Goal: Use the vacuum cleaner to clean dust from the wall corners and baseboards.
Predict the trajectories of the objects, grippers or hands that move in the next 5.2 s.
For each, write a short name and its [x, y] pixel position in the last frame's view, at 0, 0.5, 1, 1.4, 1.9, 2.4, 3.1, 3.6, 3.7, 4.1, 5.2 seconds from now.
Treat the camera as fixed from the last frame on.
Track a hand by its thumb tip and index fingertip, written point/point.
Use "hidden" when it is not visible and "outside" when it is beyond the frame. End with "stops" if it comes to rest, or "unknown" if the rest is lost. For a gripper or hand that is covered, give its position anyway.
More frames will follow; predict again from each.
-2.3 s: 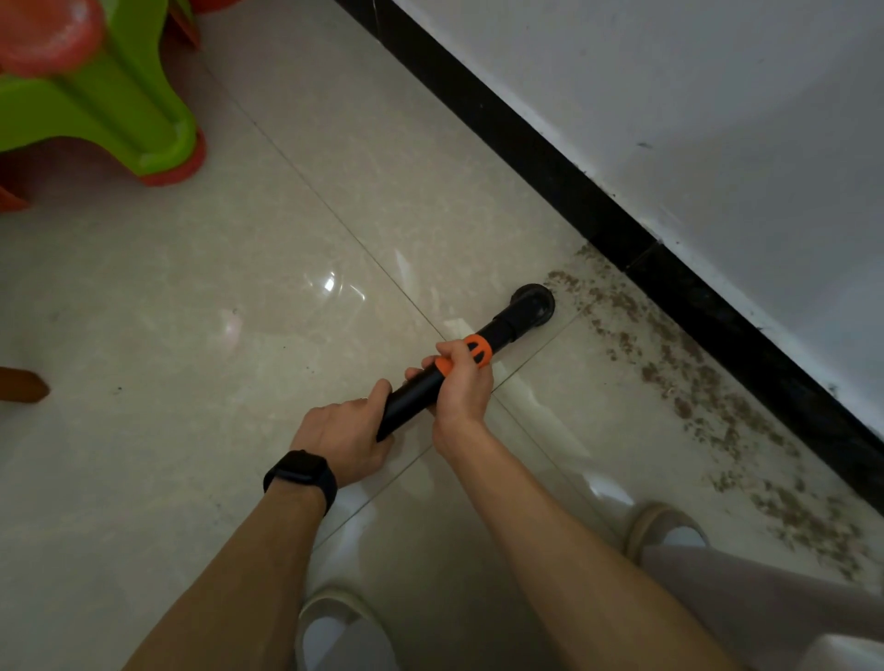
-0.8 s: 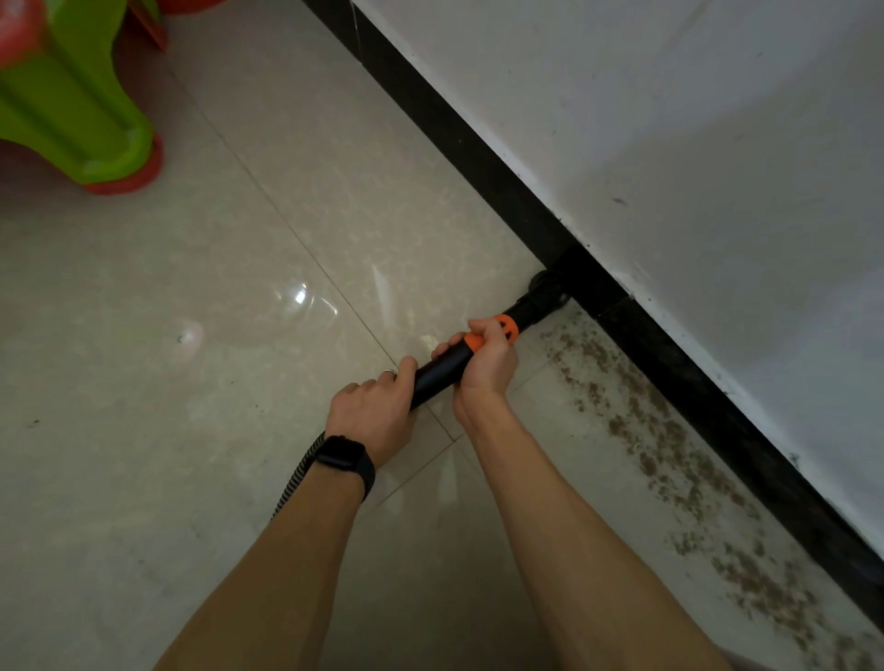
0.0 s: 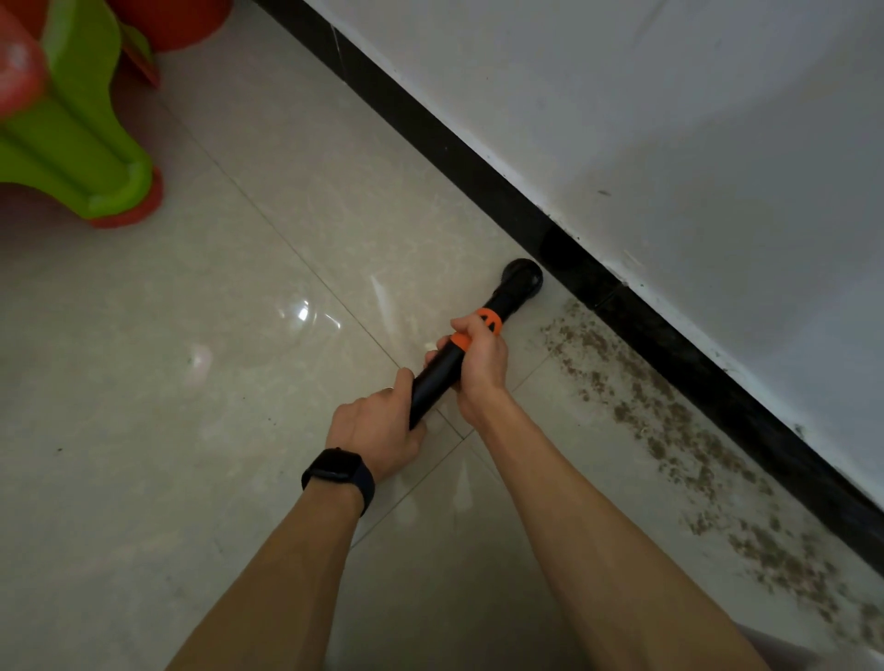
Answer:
black vacuum wand with orange collar and ribbed hose: [475, 329] [428, 414] [509, 445] [431, 384] [453, 391] [467, 397] [469, 392] [493, 390] [499, 389] [532, 373] [471, 414]
left hand: [416, 417]/[404, 392] [342, 493]/[331, 466] [414, 495]/[408, 464] [354, 473]/[338, 448] [373, 474]/[360, 449] [384, 477]/[374, 453] [387, 476]/[377, 450] [415, 467]/[404, 443] [417, 464]/[408, 441] [450, 437]/[448, 416] [386, 484]/[378, 451]
right hand: [446, 328]/[451, 331] [397, 406]/[407, 409] [478, 432]/[486, 434] [397, 380]/[409, 382] [418, 386]/[430, 385] [433, 393]/[440, 391] [436, 387]/[442, 388] [458, 389]/[470, 392] [465, 387]/[476, 391] [500, 372]/[506, 377] [439, 406]/[445, 410]

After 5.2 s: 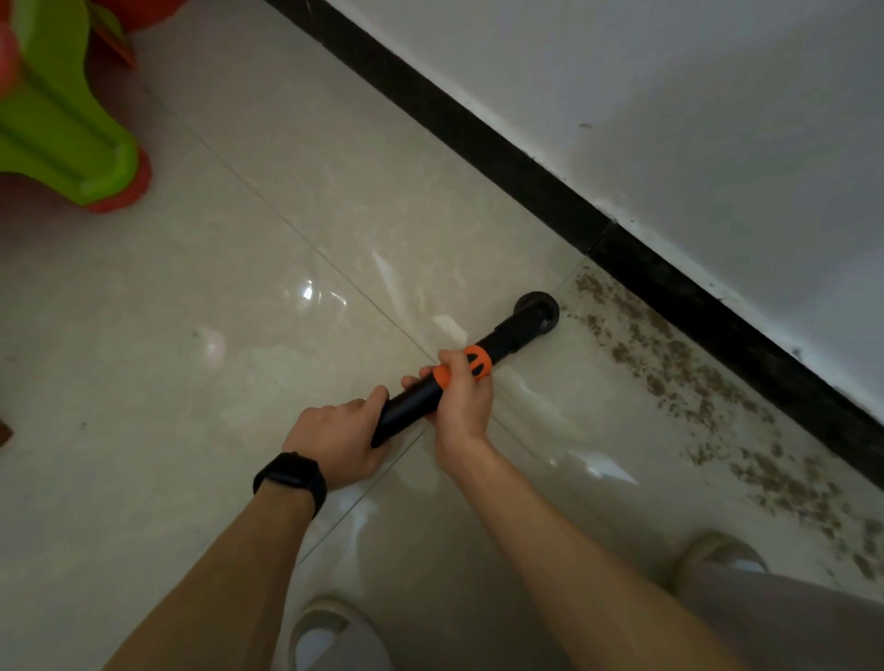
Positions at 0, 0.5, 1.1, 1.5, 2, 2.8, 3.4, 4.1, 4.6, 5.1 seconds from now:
black vacuum wand with orange collar and ribbed hose: [467, 364] [510, 362] [520, 344] [537, 339] [526, 318] [527, 322] [425, 408] [430, 463] [528, 412] [581, 489]
left hand: [390, 436]/[379, 406] [431, 432]/[421, 403] [449, 419]/[436, 392] [457, 406]/[446, 381] [451, 394]/[440, 371] [460, 402]/[448, 378] [401, 555]/[388, 541] [421, 601]/[410, 604] [507, 534]/[486, 514] [530, 628]/[527, 615]
right hand: [434, 358]/[440, 362] [474, 356]/[479, 363] [488, 341]/[490, 344] [500, 337]/[506, 341] [490, 317]/[495, 321] [495, 319]/[498, 323] [387, 412]/[394, 426] [396, 469]/[409, 471] [494, 412]/[496, 418] [559, 473]/[545, 493]

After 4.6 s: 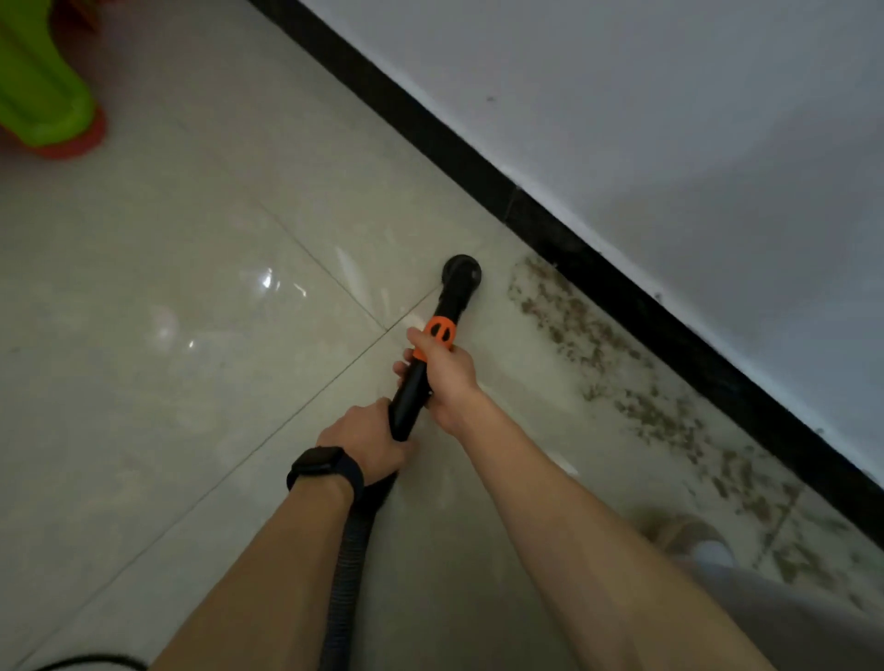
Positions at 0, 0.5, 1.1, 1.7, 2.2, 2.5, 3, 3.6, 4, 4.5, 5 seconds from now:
black vacuum wand with orange collar and ribbed hose: [437, 336] [479, 404] [510, 368] [522, 335] [515, 319] [482, 297] [499, 319] [469, 374] [491, 354] [509, 326] [489, 353]
left hand: [412, 443]/[396, 428] [427, 526]/[425, 512] [473, 492]/[457, 473] [465, 437]/[454, 422] [461, 421]/[454, 408] [456, 412]/[453, 401] [462, 431]/[460, 418] [417, 482]/[418, 468] [449, 466]/[447, 459] [479, 436]/[471, 433] [450, 466]/[444, 463]
right hand: [405, 333]/[409, 342] [459, 388]/[450, 410] [492, 348]/[478, 371] [513, 316]/[495, 341] [505, 301]/[486, 326] [457, 286]/[473, 305] [466, 312]/[482, 323] [439, 368]/[450, 376] [462, 344]/[478, 356] [481, 316]/[499, 329] [462, 340]/[480, 356]

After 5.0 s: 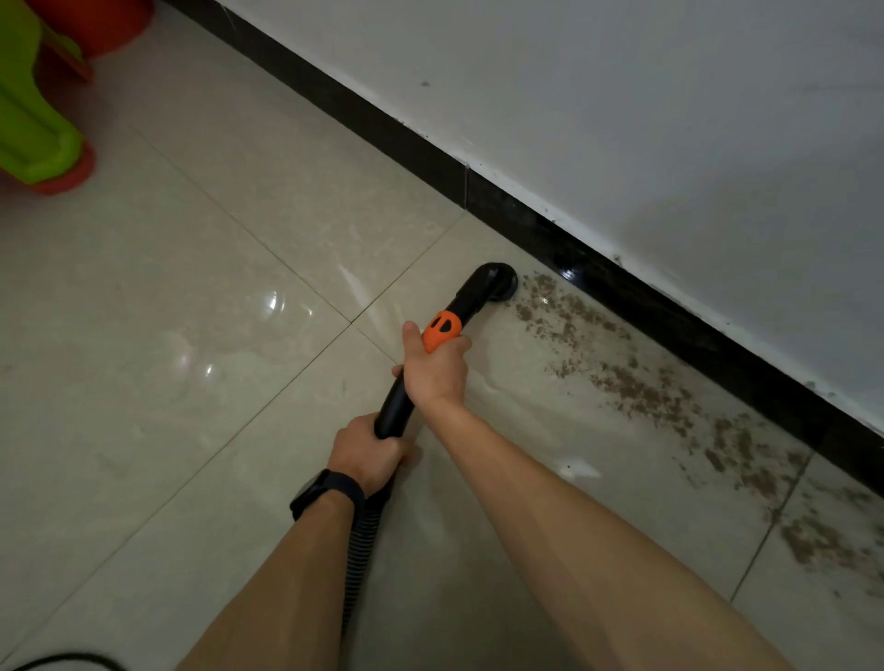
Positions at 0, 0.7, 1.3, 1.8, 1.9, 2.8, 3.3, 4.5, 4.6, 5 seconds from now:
black vacuum wand with orange collar and ribbed hose: [441, 331] [445, 336] [473, 311] [439, 359] [435, 368] [481, 317] [470, 335] [442, 355] [433, 368] [434, 383]
left hand: [404, 447]/[402, 445] [407, 455]/[405, 450] [438, 424]/[435, 422] [394, 480]/[385, 478] [389, 491]/[381, 487] [444, 437]/[442, 435] [426, 454]/[423, 453] [455, 391]/[442, 385] [455, 387]/[439, 381] [457, 405]/[439, 400]
right hand: [412, 320]/[436, 336] [421, 321]/[443, 339] [447, 298]/[468, 318] [410, 347]/[431, 364] [405, 356]/[427, 372] [453, 307]/[475, 324] [443, 326]/[465, 343] [366, 503]/[389, 501] [356, 518]/[380, 509] [377, 521]/[392, 505]

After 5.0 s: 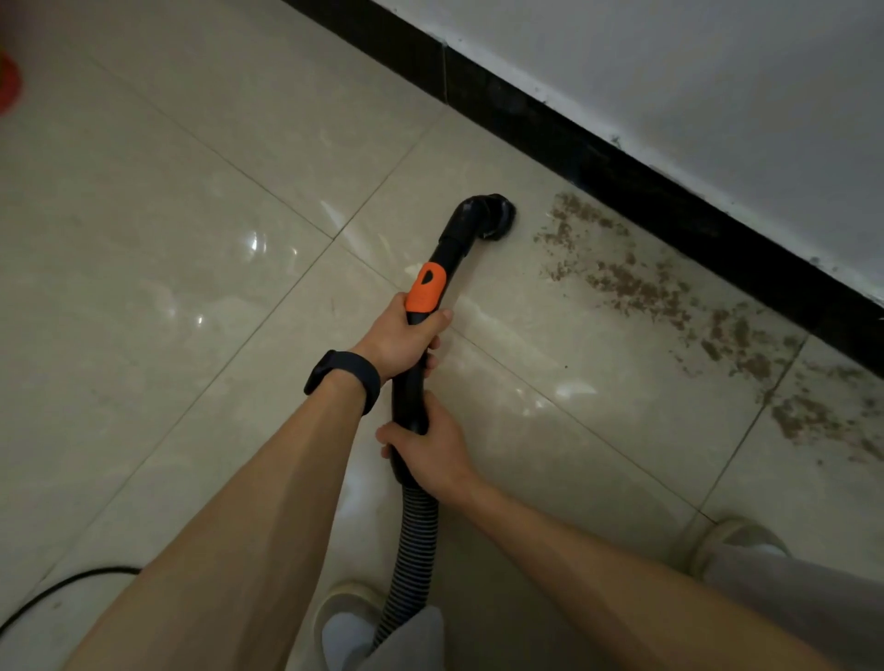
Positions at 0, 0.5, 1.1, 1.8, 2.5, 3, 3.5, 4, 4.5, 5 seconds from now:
black vacuum wand with orange collar and ribbed hose: [425, 289] [477, 246] [441, 285] [427, 316] [499, 249] [460, 293] [446, 336] [489, 290] [528, 260] [518, 268]
left hand: [451, 309]/[432, 307] [495, 262]/[477, 267] [463, 304]/[444, 306] [448, 335]/[430, 335] [518, 266]/[496, 270] [481, 314]/[460, 314] [465, 356]/[443, 357] [509, 309]/[484, 312] [545, 279]/[518, 284] [532, 289]/[506, 290]
right hand: [380, 427]/[393, 412] [421, 374]/[427, 366] [370, 415]/[379, 408] [364, 456]/[373, 447] [439, 373]/[443, 380] [388, 425]/[395, 419] [374, 478]/[383, 472] [420, 423]/[423, 425] [464, 392]/[470, 399] [446, 397]/[449, 402]

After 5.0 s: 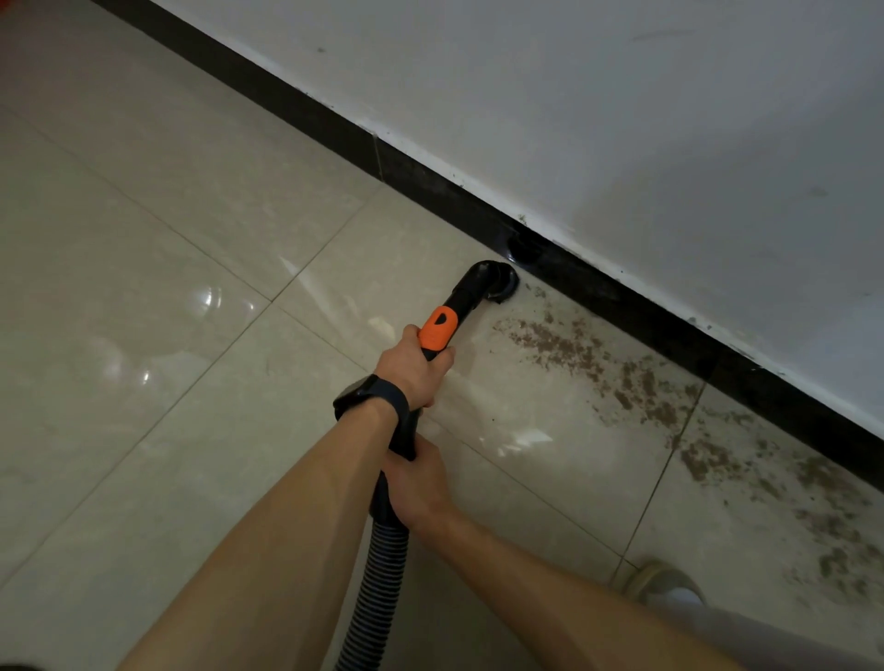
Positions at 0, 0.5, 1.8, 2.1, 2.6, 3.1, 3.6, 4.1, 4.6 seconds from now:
black vacuum wand with orange collar and ribbed hose: [438, 329] [397, 412] [467, 328] [472, 331] [403, 304] [453, 314] [462, 400] [513, 540] [478, 456]
left hand: [451, 348]/[429, 349] [413, 431]/[393, 435] [484, 344]/[460, 349] [487, 346]/[461, 349] [422, 315]/[403, 327] [470, 324]/[443, 336] [475, 413]/[445, 426] [539, 551]/[506, 570] [495, 461]/[465, 480]
right hand: [371, 454]/[372, 459] [318, 570]/[324, 563] [405, 458]/[406, 461] [405, 462]/[403, 463] [375, 441]/[378, 448] [415, 453]/[417, 457] [449, 590]/[438, 599] outside [501, 665]/[491, 668]

